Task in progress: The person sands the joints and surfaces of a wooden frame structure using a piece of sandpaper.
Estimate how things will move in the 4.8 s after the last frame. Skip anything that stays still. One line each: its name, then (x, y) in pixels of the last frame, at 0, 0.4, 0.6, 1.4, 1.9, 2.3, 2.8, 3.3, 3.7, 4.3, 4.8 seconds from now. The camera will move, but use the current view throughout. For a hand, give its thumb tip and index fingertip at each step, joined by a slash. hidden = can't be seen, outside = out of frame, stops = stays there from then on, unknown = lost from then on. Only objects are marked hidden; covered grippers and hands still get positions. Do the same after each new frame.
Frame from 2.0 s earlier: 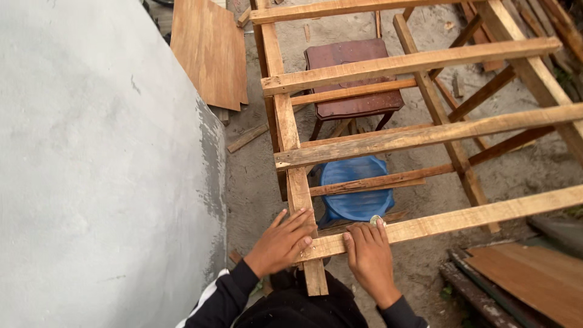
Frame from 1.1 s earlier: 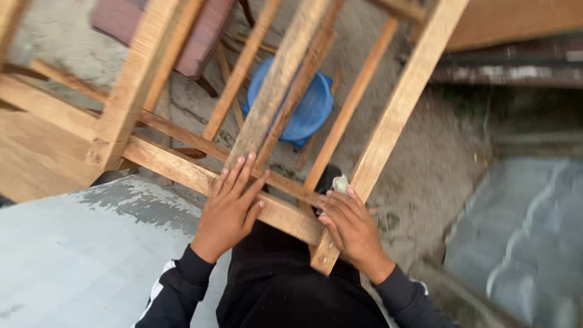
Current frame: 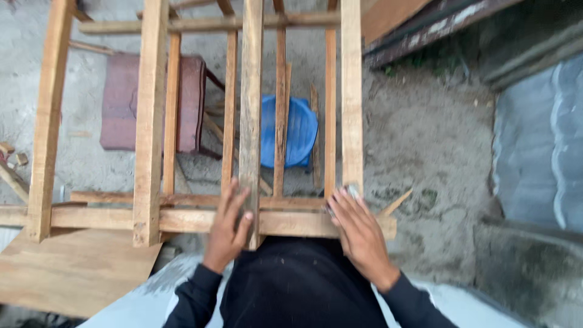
small folded piece of sandpaper: (349, 193) (327, 206) (326, 201) (253, 220) (239, 245) (218, 243) (190, 245) (169, 225) (171, 219) (200, 228) (211, 231)
left hand: (251, 215)/(249, 190) (240, 211)/(241, 195) (236, 207)/(239, 193) (174, 241)/(180, 221) (169, 247)/(174, 224) (144, 247)/(152, 222) (137, 241)/(148, 225) (140, 238)/(148, 221) (143, 237)/(151, 219) (147, 254)/(153, 223) (178, 252)/(178, 227)
right hand: (336, 224)/(332, 202) (309, 218)/(313, 204) (304, 216)/(307, 198) (253, 238)/(253, 215) (225, 259)/(225, 239) (200, 259)/(203, 237) (195, 252)/(198, 229) (155, 252)/(148, 228) (160, 249)/(151, 226) (185, 248)/(186, 227) (209, 255)/(194, 235)

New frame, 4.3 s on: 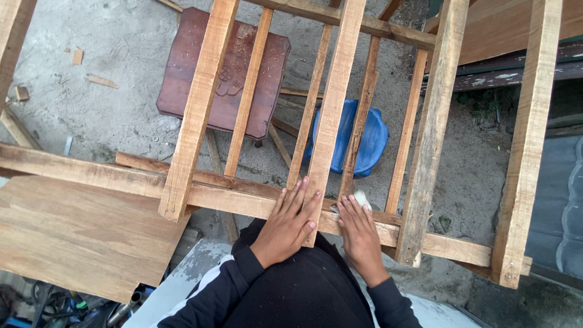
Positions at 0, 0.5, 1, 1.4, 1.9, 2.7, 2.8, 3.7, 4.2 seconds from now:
small folded piece of sandpaper: (358, 200) (369, 206) (415, 219) (438, 215) hidden hidden hidden hidden (501, 113)
left hand: (315, 220)/(320, 189) (343, 223)/(341, 197) (414, 229)/(410, 200) (416, 228)/(413, 198) (453, 231)/(447, 201) (486, 213)/(454, 195) (486, 211)/(454, 194) (489, 188)/(453, 184) (491, 137)/(462, 139)
right hand: (337, 219)/(338, 198) (365, 229)/(349, 207) (419, 229)/(417, 209) (417, 228)/(414, 211) (452, 234)/(442, 207) (500, 212)/(483, 209) (503, 210)/(484, 209) (510, 186)/(490, 187) (517, 113)/(497, 108)

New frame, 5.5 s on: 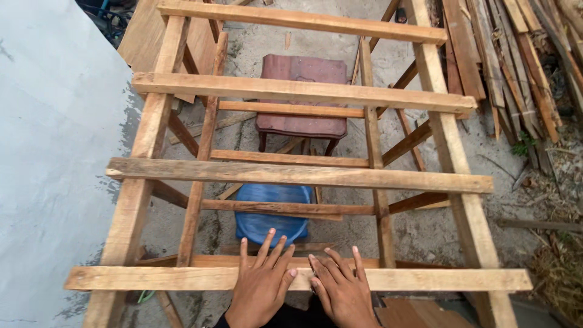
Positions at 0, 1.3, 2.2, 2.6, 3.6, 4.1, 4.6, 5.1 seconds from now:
small folded piece of sandpaper: (313, 267) hidden hidden hidden (415, 258) (440, 243) (461, 247) (446, 239)
left hand: (295, 270)/(292, 245) (377, 261)/(364, 243) (381, 249)/(368, 239) (385, 254)/(371, 246) (387, 255)/(376, 251) (382, 257)/(368, 250) (458, 239)/(440, 225) (450, 252)/(431, 242)
right hand: (313, 278)/(314, 255) (406, 262)/(405, 254) (412, 259)/(410, 253) (414, 259)/(412, 253) (417, 261)/(411, 254) (453, 276)/(439, 250) (480, 269)/(458, 250) (456, 252)/(440, 255)

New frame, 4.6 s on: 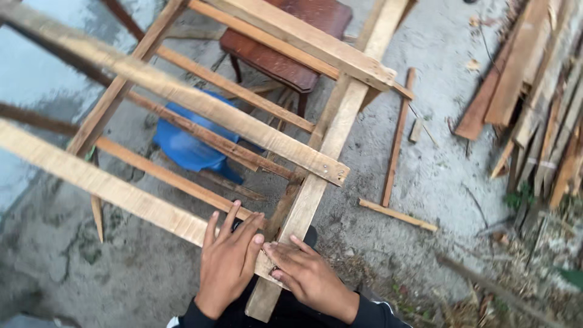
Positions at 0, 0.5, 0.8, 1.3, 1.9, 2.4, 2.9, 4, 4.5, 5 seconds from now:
small folded piece of sandpaper: (271, 248) (272, 236) (272, 230) (280, 260) (296, 233) (302, 194) (307, 159) (345, 80) hidden hidden
left hand: (258, 234)/(261, 215) (246, 243)/(246, 228) (251, 237)/(244, 220) (264, 265)/(243, 248) (276, 252)/(253, 238) (285, 209)/(262, 200) (297, 169)/(271, 163) (303, 143)/(281, 135) (317, 120)/(290, 115) (319, 113)/(294, 104)
right hand: (273, 278)/(265, 249) (277, 254)/(256, 247) (281, 235)/(268, 228) (289, 256)/(288, 254) (305, 233)/(294, 230) (329, 170)/(314, 175) (318, 153)/(314, 156) (349, 80)/(340, 75) (330, 90)/(319, 84) (327, 96)/(324, 98)

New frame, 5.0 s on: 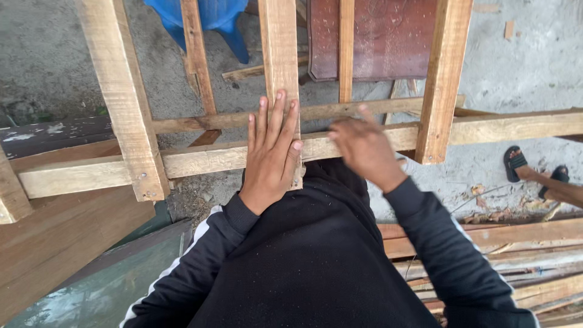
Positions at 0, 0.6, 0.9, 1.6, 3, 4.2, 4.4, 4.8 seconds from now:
small folded piece of sandpaper: hidden (359, 135) (359, 136) (357, 138) (372, 127) (352, 111) (334, 106) (330, 106)
left hand: (297, 140)/(294, 102) (302, 141)/(298, 102) (301, 140)/(296, 103) (291, 135)/(283, 96) (310, 123)/(310, 84) (316, 120)/(318, 85) stops
right hand: (335, 137)/(335, 133) (368, 141)/(370, 133) (327, 140)/(324, 133) (358, 139)/(355, 126) (377, 131)/(371, 125) (355, 117)/(346, 109) (340, 113)/(329, 105) (358, 115)/(348, 111)

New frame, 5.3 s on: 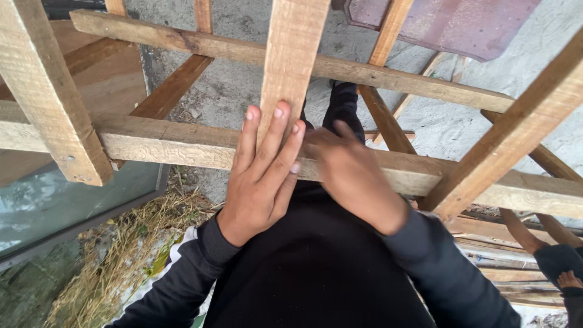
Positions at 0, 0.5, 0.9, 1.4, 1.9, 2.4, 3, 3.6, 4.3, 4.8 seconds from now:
small folded piece of sandpaper: (309, 147) (300, 157) (301, 159) (303, 162) (305, 165) hidden hidden hidden (315, 170) (453, 197)
left hand: (293, 160)/(300, 124) (289, 171)/(298, 131) (294, 167)/(302, 128) (295, 170)/(303, 132) (289, 169)/(296, 132) (290, 169)/(295, 130) (294, 174)/(297, 137) (296, 173)/(299, 134) (298, 202)/(281, 160) (307, 198)/(288, 152)
right hand: (322, 151)/(303, 141) (309, 165)/(300, 156) (308, 158)/(301, 155) (315, 179)/(305, 160) (315, 174)/(307, 164) (294, 166)/(287, 158) (313, 163)/(302, 154) (373, 169)/(371, 165) (342, 175)/(329, 171) (448, 199)/(438, 181)

